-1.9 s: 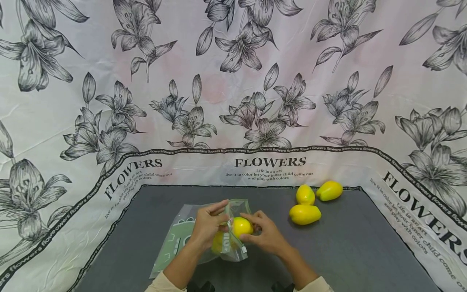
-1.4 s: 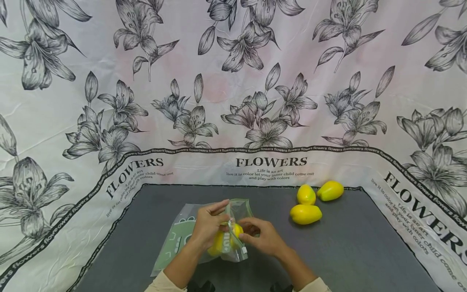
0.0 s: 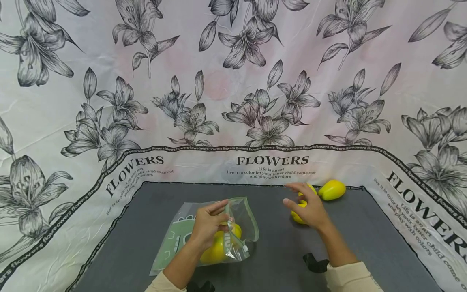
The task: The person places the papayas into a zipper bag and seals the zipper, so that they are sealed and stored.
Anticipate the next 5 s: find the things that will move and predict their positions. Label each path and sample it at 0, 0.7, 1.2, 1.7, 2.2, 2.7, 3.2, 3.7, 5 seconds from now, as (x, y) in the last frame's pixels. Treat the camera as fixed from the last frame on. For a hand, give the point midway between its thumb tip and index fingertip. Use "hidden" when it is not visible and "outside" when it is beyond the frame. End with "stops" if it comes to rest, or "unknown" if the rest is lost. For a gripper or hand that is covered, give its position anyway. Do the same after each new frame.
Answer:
yellow papaya: (304, 213) (304, 213) (304, 213) (304, 213) (306, 214) (306, 215) (311, 213) (316, 208) (298, 209)
right hand: (288, 192) (324, 183) (327, 192) (319, 203) (317, 205) (318, 209) (325, 208) (331, 203) (317, 207)

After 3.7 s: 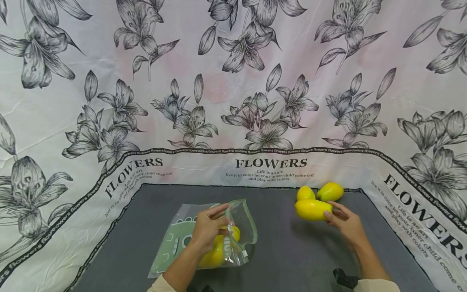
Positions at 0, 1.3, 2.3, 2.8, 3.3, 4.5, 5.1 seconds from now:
yellow papaya: (314, 210) (296, 211) (256, 220) (240, 225) (230, 224) (210, 220) (210, 220)
right hand: (329, 205) (315, 209) (271, 215) (253, 219) (244, 222) (244, 216) (268, 192)

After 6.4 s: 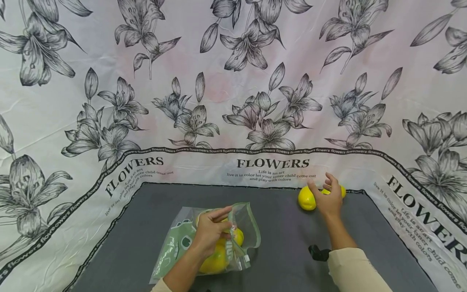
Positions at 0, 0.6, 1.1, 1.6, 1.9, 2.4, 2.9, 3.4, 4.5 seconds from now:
yellow papaya: (307, 198) (308, 198) (308, 198) (310, 198) (314, 200) (318, 197) (319, 193) (317, 195) (282, 212)
right hand: (321, 176) (316, 193) (314, 197) (315, 199) (321, 201) (329, 198) (332, 195) (333, 195) (298, 207)

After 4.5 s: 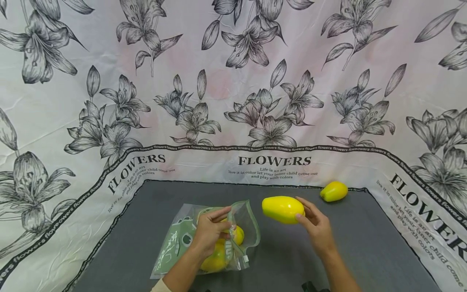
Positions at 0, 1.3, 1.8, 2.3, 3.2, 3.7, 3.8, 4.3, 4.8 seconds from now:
yellow papaya: (283, 209) (241, 229) (234, 227) (228, 227) (224, 226) hidden hidden hidden hidden
right hand: (300, 205) (252, 222) (243, 223) (241, 225) (238, 225) (253, 212) (258, 208) (285, 188) (315, 174)

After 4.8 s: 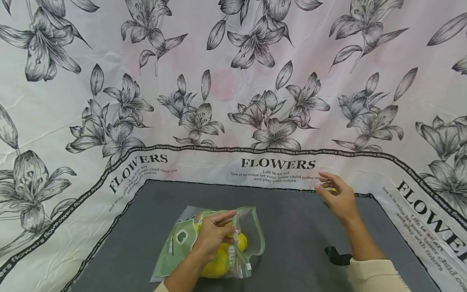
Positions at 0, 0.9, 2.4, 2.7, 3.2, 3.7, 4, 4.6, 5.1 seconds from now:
yellow papaya: (336, 194) (336, 194) (337, 195) (337, 194) (337, 197) (340, 203) (341, 207) (339, 214) (330, 215)
right hand: (320, 179) (353, 179) (347, 184) (346, 184) (345, 189) (350, 197) (348, 201) (348, 209) (341, 211)

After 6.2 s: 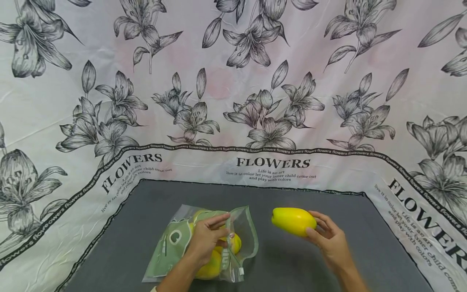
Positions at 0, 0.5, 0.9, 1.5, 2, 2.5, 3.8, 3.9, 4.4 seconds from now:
yellow papaya: (294, 221) (275, 227) (258, 231) (244, 235) (233, 238) (228, 240) hidden hidden hidden
right hand: (311, 218) (291, 224) (273, 228) (256, 230) (242, 234) (239, 236) (237, 238) (238, 237) (228, 234)

